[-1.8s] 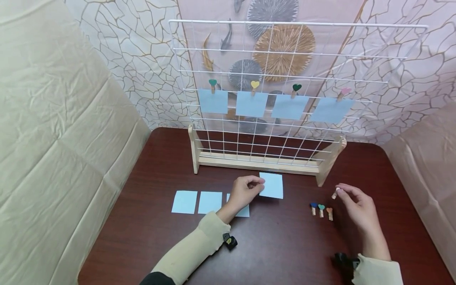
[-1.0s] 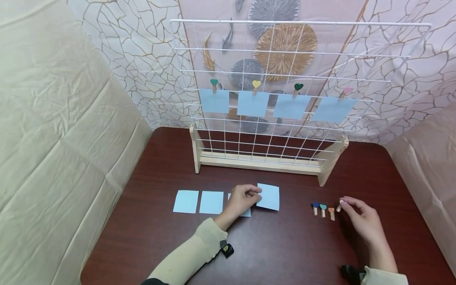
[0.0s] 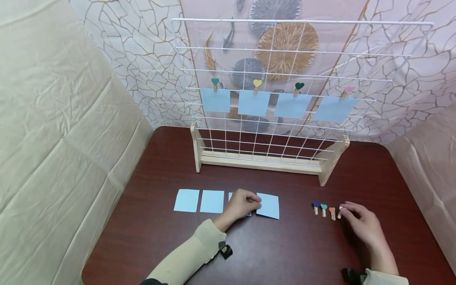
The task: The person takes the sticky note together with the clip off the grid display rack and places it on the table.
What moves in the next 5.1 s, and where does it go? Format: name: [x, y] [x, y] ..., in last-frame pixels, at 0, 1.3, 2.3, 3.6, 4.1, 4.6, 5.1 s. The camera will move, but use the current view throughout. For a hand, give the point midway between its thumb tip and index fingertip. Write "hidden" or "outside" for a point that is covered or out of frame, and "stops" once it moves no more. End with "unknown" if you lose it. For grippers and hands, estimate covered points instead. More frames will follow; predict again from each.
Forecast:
left hand: [265, 202] [265, 204] [257, 191] [215, 135] [207, 122] [206, 114] [208, 107]
right hand: [343, 205] [343, 207] [331, 184] [263, 142] [254, 125] [242, 107] [233, 94]

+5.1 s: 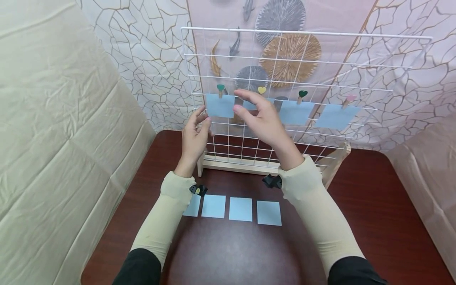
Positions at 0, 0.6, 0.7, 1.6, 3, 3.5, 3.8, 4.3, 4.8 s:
light blue sticky note: [220, 106] [220, 106] [220, 106] [220, 106] [217, 106] [219, 107] [220, 108] [219, 113] [217, 120]
teal-green heart wooden clip: [221, 90] [221, 90] [221, 90] [221, 90] [222, 90] [227, 92] [229, 96] [237, 103] [245, 112]
left hand: [212, 112] [214, 107] [214, 107] [215, 109] [213, 110] [214, 113] [213, 114] [212, 118] [210, 127]
right hand: [238, 100] [230, 91] [228, 91] [224, 87] [226, 86] [232, 89] [234, 93] [242, 97] [249, 107]

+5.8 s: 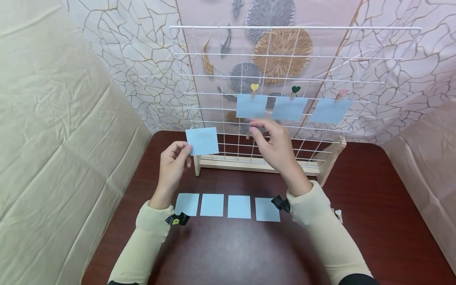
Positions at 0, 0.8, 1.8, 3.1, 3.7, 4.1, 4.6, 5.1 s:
light blue sticky note: [202, 141] [199, 156] [195, 168] [191, 199] [189, 209] [186, 216] [180, 223] [177, 227]
teal-green heart wooden clip: [249, 133] [260, 148] [274, 163] [286, 189] [293, 202] [296, 205] [299, 215] [305, 222]
left hand: [196, 147] [194, 162] [190, 173] [187, 201] [186, 212] [182, 217] [176, 225] [171, 230]
right hand: [253, 127] [266, 142] [279, 157] [293, 182] [298, 194] [302, 198] [304, 207] [308, 215]

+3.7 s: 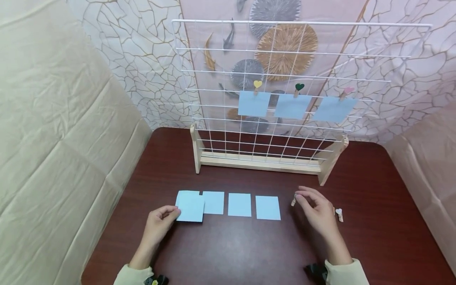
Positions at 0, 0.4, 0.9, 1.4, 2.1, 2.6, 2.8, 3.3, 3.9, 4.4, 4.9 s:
light blue sticky note: [190, 208] [187, 215] [180, 222] [178, 226] [178, 226] [179, 228] [179, 229] [184, 231] stops
teal-green heart wooden clip: [294, 201] [298, 204] [301, 214] [306, 222] [313, 225] stops
left hand: [186, 210] [182, 215] [176, 222] [171, 228] [169, 231] [171, 229] [171, 228] [178, 212] [194, 182] [210, 155] [229, 133]
right hand: [300, 193] [304, 197] [305, 206] [309, 214] [315, 218] [315, 217] [314, 215] [306, 200] [291, 172] [284, 143] [275, 112]

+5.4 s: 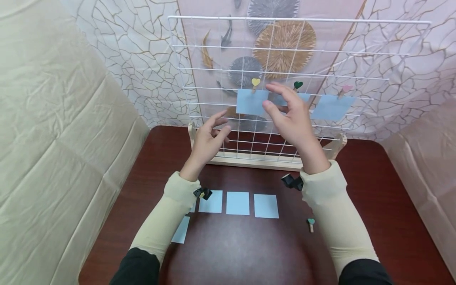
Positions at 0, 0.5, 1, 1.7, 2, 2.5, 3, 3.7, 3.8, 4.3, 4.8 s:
light blue sticky note: [252, 102] [252, 102] [252, 102] [250, 102] [249, 102] [250, 102] [250, 104] [244, 111] [244, 111] [243, 123] [239, 131]
yellow heart wooden clip: [255, 85] [255, 85] [255, 85] [254, 86] [254, 87] [257, 86] [260, 88] [266, 93] [266, 94] [271, 104] [271, 114]
left hand: [233, 119] [238, 108] [243, 103] [244, 105] [244, 105] [244, 105] [242, 108] [236, 115] [236, 116] [234, 127] [231, 135]
right hand: [268, 95] [264, 87] [260, 82] [258, 81] [257, 82] [261, 79] [264, 81] [271, 87] [272, 88] [276, 97] [275, 108]

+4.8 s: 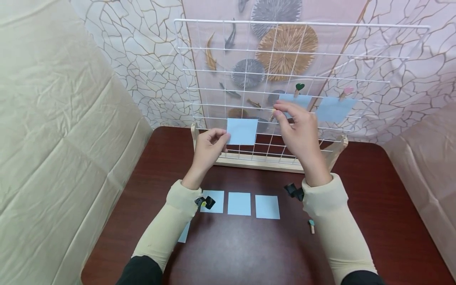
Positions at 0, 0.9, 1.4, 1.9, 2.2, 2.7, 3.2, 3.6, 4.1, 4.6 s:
light blue sticky note: [242, 131] [234, 153] [231, 164] [227, 174] [224, 180] [220, 189] [218, 197] [214, 202] [210, 206] [206, 212]
yellow heart wooden clip: [273, 115] [277, 136] [284, 149] [292, 160] [296, 171] [298, 183] [305, 194] [311, 201] [317, 209] [320, 215]
left hand: [234, 136] [226, 156] [225, 168] [220, 177] [218, 183] [214, 191] [212, 199] [208, 204] [204, 209] [202, 214]
right hand: [277, 109] [284, 130] [289, 142] [298, 154] [302, 165] [305, 176] [310, 188] [316, 195] [322, 203] [325, 208]

